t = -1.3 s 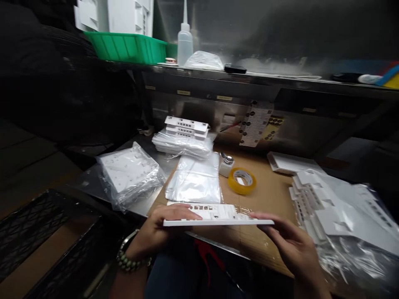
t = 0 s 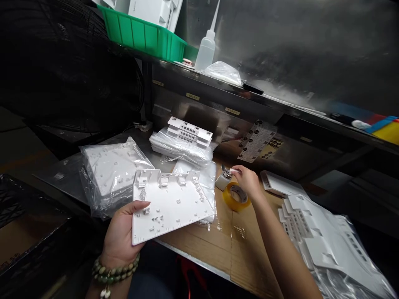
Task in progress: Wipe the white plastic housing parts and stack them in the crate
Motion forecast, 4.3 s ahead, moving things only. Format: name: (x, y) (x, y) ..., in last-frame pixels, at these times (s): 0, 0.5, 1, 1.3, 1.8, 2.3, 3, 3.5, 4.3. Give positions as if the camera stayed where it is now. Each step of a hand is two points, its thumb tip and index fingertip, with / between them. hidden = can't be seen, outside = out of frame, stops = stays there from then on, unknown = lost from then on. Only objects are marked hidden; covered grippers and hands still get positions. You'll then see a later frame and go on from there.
white plastic housing panel: (171, 204) (181, 201) (183, 214) (185, 216) (188, 212) (172, 215) (166, 228) (179, 249) (212, 237)
small white wipe: (233, 172) (214, 184) (168, 264) (169, 271) (224, 229) (241, 230) (254, 221) (252, 211) (234, 221)
left hand: (154, 205)/(155, 191) (167, 203)/(166, 183) (176, 217)/(155, 179) (177, 221)/(157, 180) (169, 217)/(162, 184) (147, 223)/(142, 205) (132, 242)/(137, 205) (143, 270)/(150, 214) (215, 252)/(206, 209)
right hand: (233, 171)/(231, 170) (216, 189)/(214, 183) (178, 266)/(170, 259) (176, 275)/(168, 270) (228, 236)/(227, 230) (244, 237)/(241, 231) (255, 226)/(253, 221) (254, 218)/(253, 212) (236, 232)/(236, 226)

